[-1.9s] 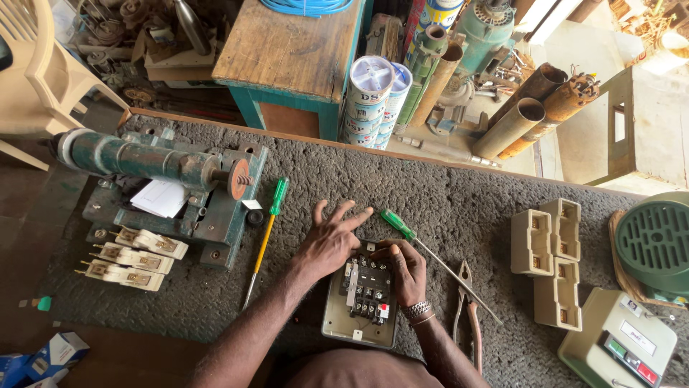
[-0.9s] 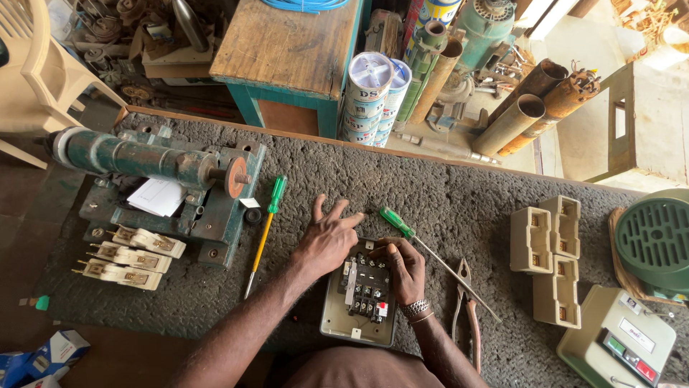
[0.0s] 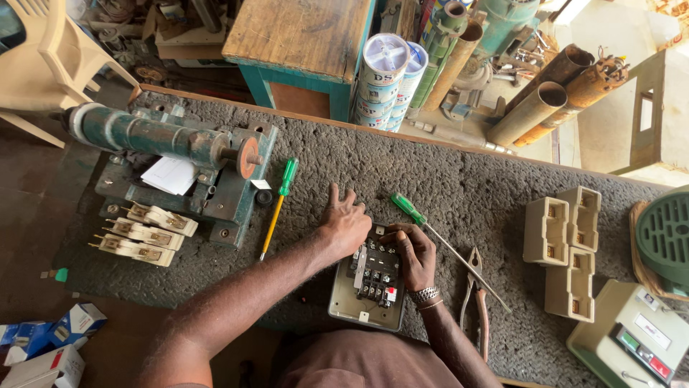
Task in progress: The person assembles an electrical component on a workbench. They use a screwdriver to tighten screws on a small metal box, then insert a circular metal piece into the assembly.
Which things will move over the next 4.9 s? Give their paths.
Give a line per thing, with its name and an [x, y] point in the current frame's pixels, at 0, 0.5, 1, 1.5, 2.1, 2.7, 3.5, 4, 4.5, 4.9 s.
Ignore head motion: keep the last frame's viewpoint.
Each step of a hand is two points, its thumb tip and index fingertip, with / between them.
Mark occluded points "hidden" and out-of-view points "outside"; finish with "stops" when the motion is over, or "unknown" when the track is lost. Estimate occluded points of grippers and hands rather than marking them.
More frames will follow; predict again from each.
small dark ring-shaped roll: [264, 197] [264, 197] [264, 197] [264, 197] [264, 197] [264, 197] hidden hidden hidden [272, 227]
left hand: [348, 235]/[349, 232] [348, 235]/[350, 233] [350, 231]/[351, 231] [348, 235]/[347, 238] [347, 234]/[342, 236] [352, 224]/[354, 233] [260, 201]/[263, 192] [268, 206]/[263, 202] [276, 209]/[268, 194] [282, 230]/[286, 210]

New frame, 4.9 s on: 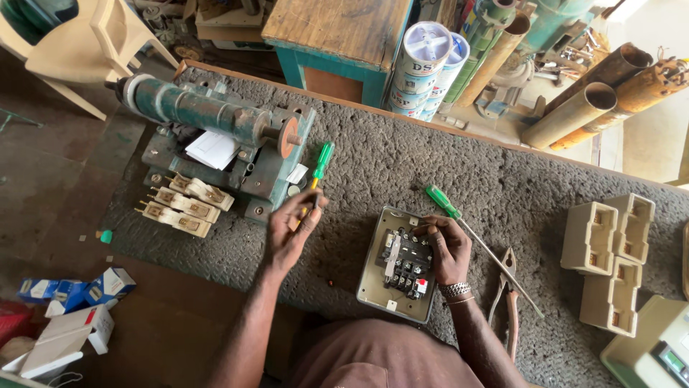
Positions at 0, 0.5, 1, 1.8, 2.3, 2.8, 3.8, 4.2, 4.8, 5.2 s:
green-handled screwdriver with long bare steel shaft: [483, 246] [481, 242] [675, 271] hidden hidden [486, 295] [488, 232] [480, 242] stops
small dark ring-shaped roll: [305, 208] [337, 224] [374, 223] hidden hidden hidden [382, 203] [405, 223] [406, 227] [411, 236]
left hand: [315, 211]/[319, 192] [337, 225]/[342, 224] [380, 220]/[386, 221] [403, 240]/[419, 238] unknown
right hand: [432, 228]/[426, 221] [476, 232]/[476, 225] [547, 242]/[554, 239] [529, 356]/[482, 311] [524, 351]/[500, 311] [478, 326]/[470, 302] [476, 221]/[481, 223] [416, 238]/[418, 221] [416, 244]/[418, 232] [419, 249]/[420, 235]

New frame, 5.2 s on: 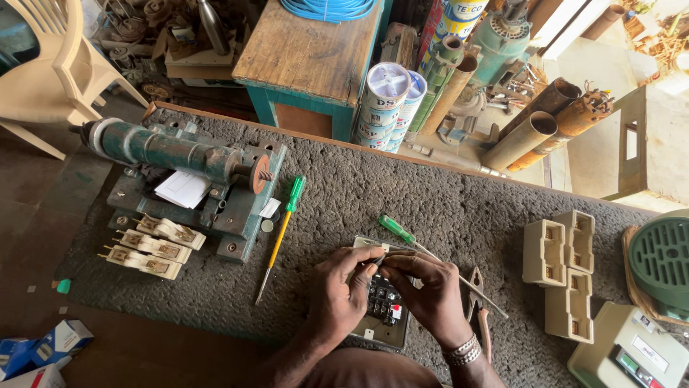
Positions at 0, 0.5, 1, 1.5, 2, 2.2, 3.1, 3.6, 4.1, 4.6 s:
small dark ring-shaped roll: [376, 263] [376, 269] [376, 276] [370, 265] hidden hidden [382, 277] [364, 267] [384, 270] [382, 268]
left hand: [371, 263]/[377, 249] [365, 272]/[377, 259] [374, 277]/[375, 264] [367, 271]/[373, 256] [370, 276]/[375, 265] [368, 276]/[371, 264] [372, 278]/[372, 291] [351, 260]/[362, 280] [370, 274]/[371, 281] [375, 276]/[373, 272]
right hand: [385, 275]/[385, 261] [379, 283]/[380, 266] [386, 275]/[386, 270] [376, 281]/[381, 269] [379, 278]/[381, 267] [380, 277]/[385, 266] [406, 257]/[399, 267] [434, 245]/[447, 217] [398, 269]/[395, 260] [393, 275]/[392, 261]

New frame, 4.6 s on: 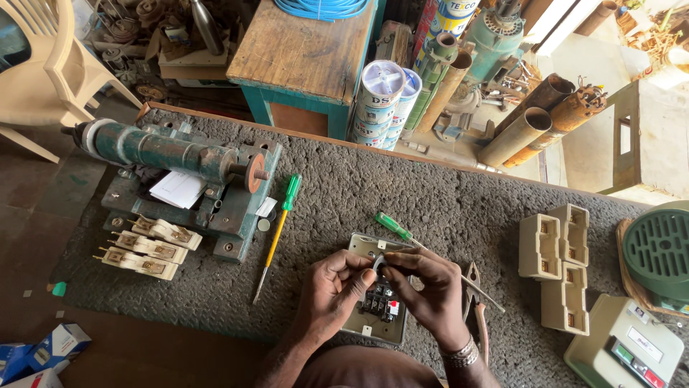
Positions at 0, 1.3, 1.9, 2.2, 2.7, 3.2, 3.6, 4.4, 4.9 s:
small dark ring-shaped roll: [379, 265] [381, 270] [380, 276] [377, 276] [381, 283] [385, 290] [380, 283] stops
left hand: [371, 273]/[370, 269] [383, 276]/[373, 276] [375, 279]/[374, 290] [367, 269]/[365, 285] [372, 271]/[362, 286] [376, 278]/[373, 295] [368, 270]/[369, 287] stops
right hand: [389, 271]/[389, 257] [384, 276]/[383, 256] [393, 271]/[387, 265] [390, 277]/[389, 261] [372, 290]/[374, 273] [405, 274]/[400, 284] [460, 239]/[467, 232] [383, 286]/[383, 274] [410, 272]/[409, 281]

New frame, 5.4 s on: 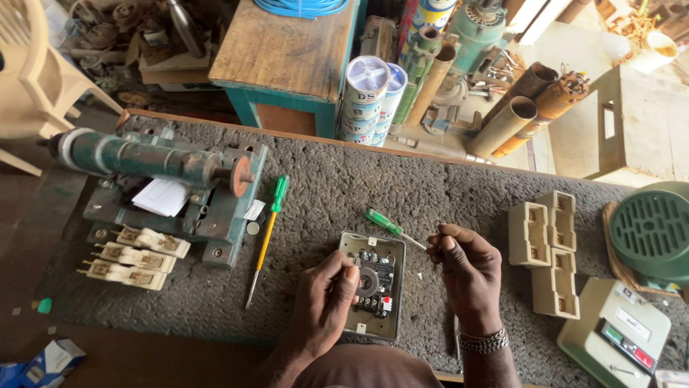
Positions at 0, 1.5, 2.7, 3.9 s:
small dark ring-shaped roll: [366, 282] [368, 272] [370, 268] [373, 277]
left hand: [353, 268]/[355, 284] [362, 282]/[364, 257] [359, 274]/[364, 266] [369, 284]/[369, 280]
right hand: [450, 243]/[445, 231] [374, 290]/[373, 280] [376, 282]/[378, 267] [381, 278]/[380, 271]

